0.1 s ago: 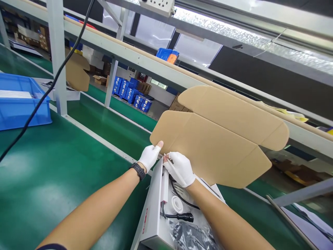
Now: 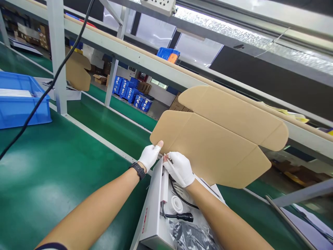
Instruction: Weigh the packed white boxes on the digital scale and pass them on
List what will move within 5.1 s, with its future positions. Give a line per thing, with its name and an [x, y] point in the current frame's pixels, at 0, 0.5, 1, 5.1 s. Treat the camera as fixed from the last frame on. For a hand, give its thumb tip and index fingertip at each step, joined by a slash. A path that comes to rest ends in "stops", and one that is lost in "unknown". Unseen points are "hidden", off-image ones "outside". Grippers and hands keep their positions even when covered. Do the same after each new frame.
thin white pen: [172, 160] [172, 161] [189, 174] hidden
left hand: [163, 140]/[158, 152] [163, 141]/[159, 152] [160, 143]/[160, 152] [54, 211]/[59, 203]

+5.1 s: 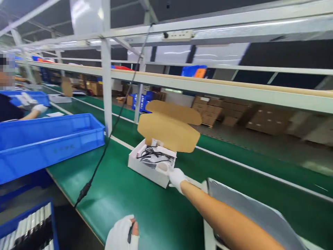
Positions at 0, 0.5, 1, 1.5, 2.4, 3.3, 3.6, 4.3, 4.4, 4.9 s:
white cardboard box with brown inner lid: hidden [148, 222] [229, 203] [281, 216] [281, 216] [281, 216] [288, 223] [288, 225] [286, 224] [276, 222]
thin white pen: hidden outside outside hidden hidden hidden outside outside outside [244, 180]
left hand: [134, 222]/[133, 215] [111, 224]/[110, 208] [196, 227]/[181, 206] [187, 204]/[186, 205] [181, 225]/[178, 226] [216, 214]/[205, 205] [289, 203]/[282, 187] [291, 237]/[276, 229] [261, 204]/[250, 202] [224, 156]/[220, 164]

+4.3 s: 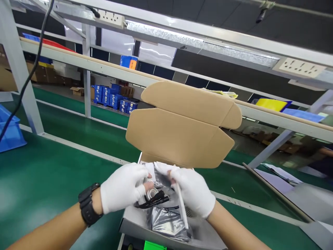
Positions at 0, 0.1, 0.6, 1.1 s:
thin white pen: [182, 204] [179, 206] [148, 153] [145, 155]
left hand: [150, 182]/[149, 181] [140, 166]/[141, 167] [137, 137]/[140, 145] [137, 138]/[137, 149]
right hand: [175, 178]/[174, 178] [168, 180]/[167, 176] [139, 151]/[139, 153] [141, 150]/[143, 155]

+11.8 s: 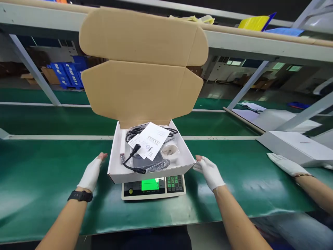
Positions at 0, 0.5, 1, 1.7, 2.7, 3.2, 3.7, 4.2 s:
thin white pen: hidden [198, 175] [176, 154] [130, 112] [119, 121] stops
left hand: [102, 154]/[107, 155] [102, 177]/[106, 176] [99, 180]/[105, 179] [100, 151]/[103, 153] [99, 151]/[102, 156] stops
right hand: [197, 159]/[195, 158] [194, 173]/[192, 169] unknown

